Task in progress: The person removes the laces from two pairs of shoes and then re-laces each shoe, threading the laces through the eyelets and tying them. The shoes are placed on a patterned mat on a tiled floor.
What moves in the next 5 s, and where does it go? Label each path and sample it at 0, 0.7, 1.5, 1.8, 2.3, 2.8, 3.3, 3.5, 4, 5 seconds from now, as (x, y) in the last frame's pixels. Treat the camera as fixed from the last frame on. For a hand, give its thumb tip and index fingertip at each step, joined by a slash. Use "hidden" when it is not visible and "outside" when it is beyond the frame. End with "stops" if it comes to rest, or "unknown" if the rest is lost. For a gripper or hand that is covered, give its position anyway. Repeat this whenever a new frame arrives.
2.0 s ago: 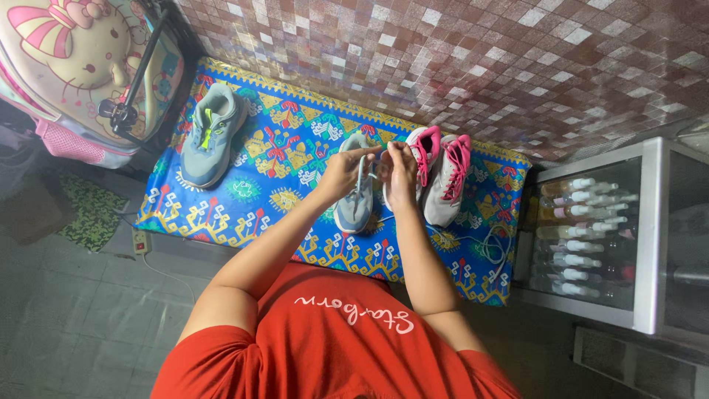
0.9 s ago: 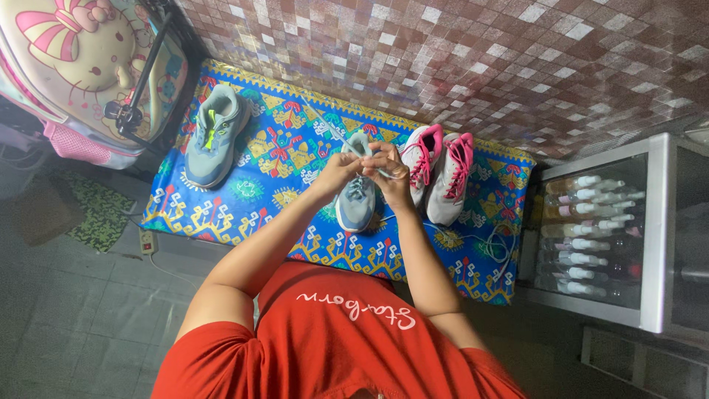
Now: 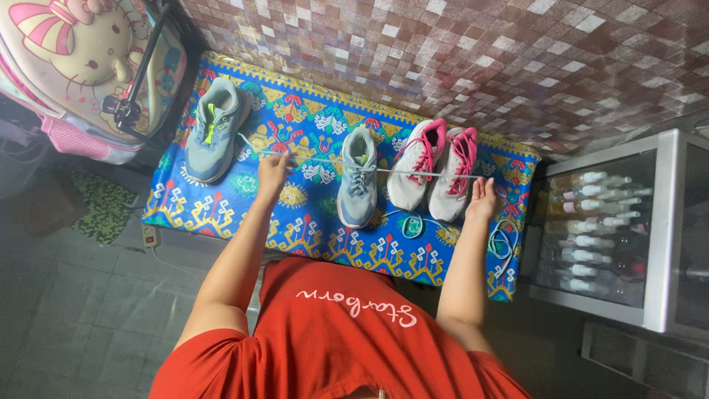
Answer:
grey-blue sneaker: (357, 181) (357, 181) (357, 181) (357, 181) (357, 181) (357, 181) (357, 181) (350, 176) (383, 148) (392, 160)
grey-blue sneaker: (215, 132) (215, 132) (215, 132) (215, 132) (215, 132) (215, 132) (215, 132) (215, 132) (215, 132) (385, 128)
light blue shoelace: (358, 170) (359, 169) (358, 172) (358, 170) (359, 173) (358, 173) (352, 175) (391, 157) stops
left hand: (288, 152)/(295, 157) (336, 165)/(333, 165) (362, 162)/(364, 161) (359, 158)/(359, 155) (356, 170)/(363, 165) (356, 164)/(361, 165) (321, 159)/(324, 161) (345, 177)/(337, 164) (365, 158)/(365, 139) (386, 144)/(387, 121)
right hand: (493, 174)/(495, 174) (383, 167)/(387, 166) (367, 163)/(361, 153) (367, 162)/(365, 156) (369, 157)/(372, 151) (361, 163)/(370, 165) (373, 177)/(379, 179) (355, 187)/(367, 173) (362, 177)/(378, 151) (390, 230)/(399, 220)

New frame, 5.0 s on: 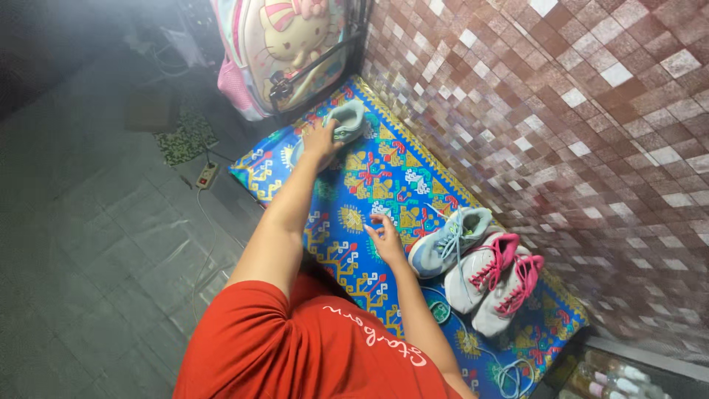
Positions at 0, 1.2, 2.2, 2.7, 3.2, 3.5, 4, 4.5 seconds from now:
grey-blue sneaker: (330, 133) (321, 200) stops
light blue shoelace: (508, 375) (471, 215) (465, 214) (464, 217) stops
left hand: (342, 146)/(338, 123) (326, 198)/(320, 180) (325, 213)/(324, 207) (317, 216)/(317, 212) (321, 211)/(310, 206) (309, 212)/(307, 211) (309, 214)/(308, 210) (295, 217)/(300, 207)
right hand: (367, 229)/(373, 216) (367, 224)/(365, 215) (334, 209)/(335, 209) (328, 219)/(324, 207) (320, 208)/(317, 206) (320, 211)/(319, 209) (316, 211)/(318, 209) (316, 227)/(319, 207)

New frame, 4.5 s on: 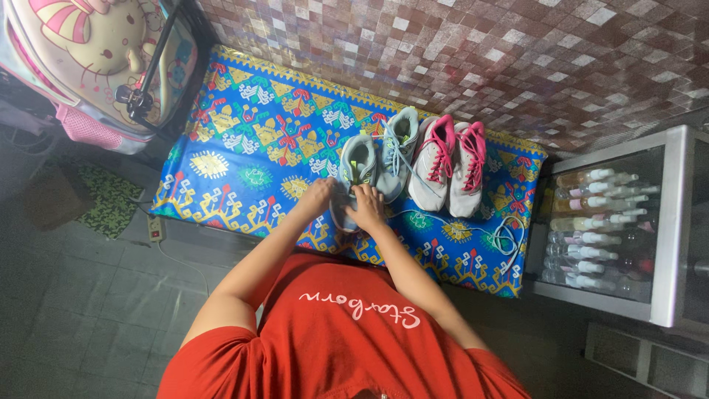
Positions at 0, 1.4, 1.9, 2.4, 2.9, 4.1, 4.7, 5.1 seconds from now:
grey-blue sneaker: (354, 181) (354, 184) (356, 183) (355, 182) (271, 179) (277, 182) (325, 189) (337, 196)
light blue shoelace: (498, 235) (317, 194) (364, 203) (367, 190) (386, 211) (385, 219) (388, 226) (408, 234)
left hand: (328, 192)/(335, 185) (90, 162)/(102, 166) (350, 205)/(351, 203) (362, 178)/(359, 150) (261, 165)/(248, 170) (272, 167)/(262, 164) (337, 187)/(333, 176) (339, 185)/(324, 171)
right hand: (345, 207)/(353, 188) (354, 202)/(363, 188) (446, 228)/(448, 227) (382, 200)/(380, 202) (486, 220)/(486, 219) (483, 224)/(498, 227) (433, 207)/(431, 216) (476, 220)/(479, 221)

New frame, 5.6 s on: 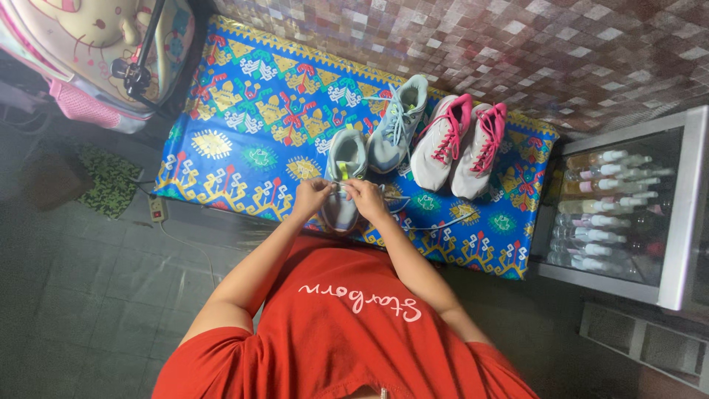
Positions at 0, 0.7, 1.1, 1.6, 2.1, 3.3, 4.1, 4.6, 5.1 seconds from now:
grey-blue sneaker: (345, 180) (352, 177) (355, 176) (353, 176) (352, 177) (352, 175) (352, 178) (349, 177) (358, 173)
light blue shoelace: (404, 225) (403, 223) (404, 225) (346, 188) (343, 186) (350, 188) (364, 189) (372, 184) (372, 186)
left hand: (332, 186)/(330, 187) (341, 182)/(339, 183) (342, 188)/(338, 185) (164, 130)/(168, 135) outside/(28, 112) (358, 181)/(357, 180) (348, 165)/(356, 157) (343, 162)/(348, 158) (352, 170)/(335, 159)
right hand: (345, 187)/(343, 182) (349, 184)/(349, 180) (352, 187)/(351, 178) (341, 209)/(362, 177) (348, 191)/(365, 177) (366, 183)/(365, 184) (387, 183)/(386, 183) (600, 217)/(580, 219) (388, 157)/(383, 151)

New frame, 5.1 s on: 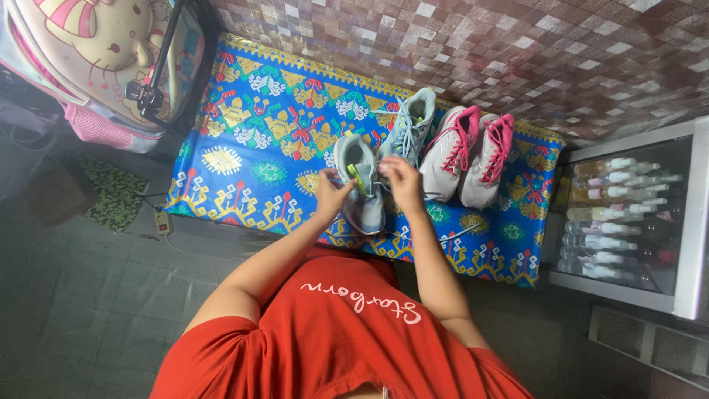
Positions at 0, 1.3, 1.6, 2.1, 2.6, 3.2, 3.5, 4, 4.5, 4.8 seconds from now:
light blue shoelace: (374, 197) (356, 200) (351, 195) (337, 185) (346, 191) (351, 197) stops
left hand: (355, 181)/(338, 170) (341, 180)/(342, 177) (316, 167)/(317, 167) (83, 149)/(84, 151) (346, 167)/(349, 162) (367, 176)/(369, 169) (367, 180)/(366, 171) (370, 180)/(368, 176) (369, 183)/(370, 178) (373, 180)/(380, 166)
right hand: (390, 168)/(385, 163) (351, 177)/(349, 175) (361, 168)/(357, 163) (362, 170)/(356, 162) (368, 175)/(374, 172) (379, 175)/(383, 170) (381, 187)/(380, 180) (375, 187)/(374, 184) stops

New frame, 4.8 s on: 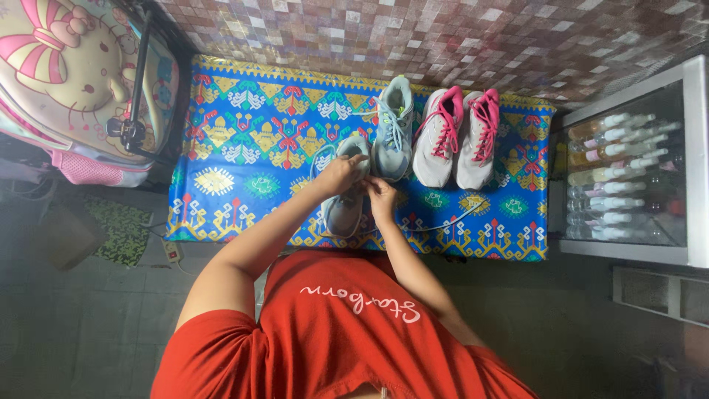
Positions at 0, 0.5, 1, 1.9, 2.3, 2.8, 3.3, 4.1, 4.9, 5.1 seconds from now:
light blue shoelace: (347, 196) (363, 179) (397, 185) (395, 205) (398, 208) (385, 223) (350, 206) (358, 189) (369, 187) (382, 190)
left hand: (360, 176)/(366, 161) (363, 176)/(365, 170) (359, 174)/(363, 166) (352, 184)/(343, 166) (353, 178)/(345, 170) (385, 173)/(395, 164) (315, 146)/(331, 156) (348, 194)/(346, 190) (347, 190)/(347, 172) (340, 177)/(347, 173)
right hand: (365, 182)/(364, 177) (385, 175)/(385, 175) (558, 199)/(549, 197) (438, 209)/(450, 219) (472, 204)/(472, 209) (436, 191)/(432, 185) (355, 187)/(352, 184) (360, 188)/(360, 188) (456, 178)/(447, 175) (555, 201)/(543, 199)

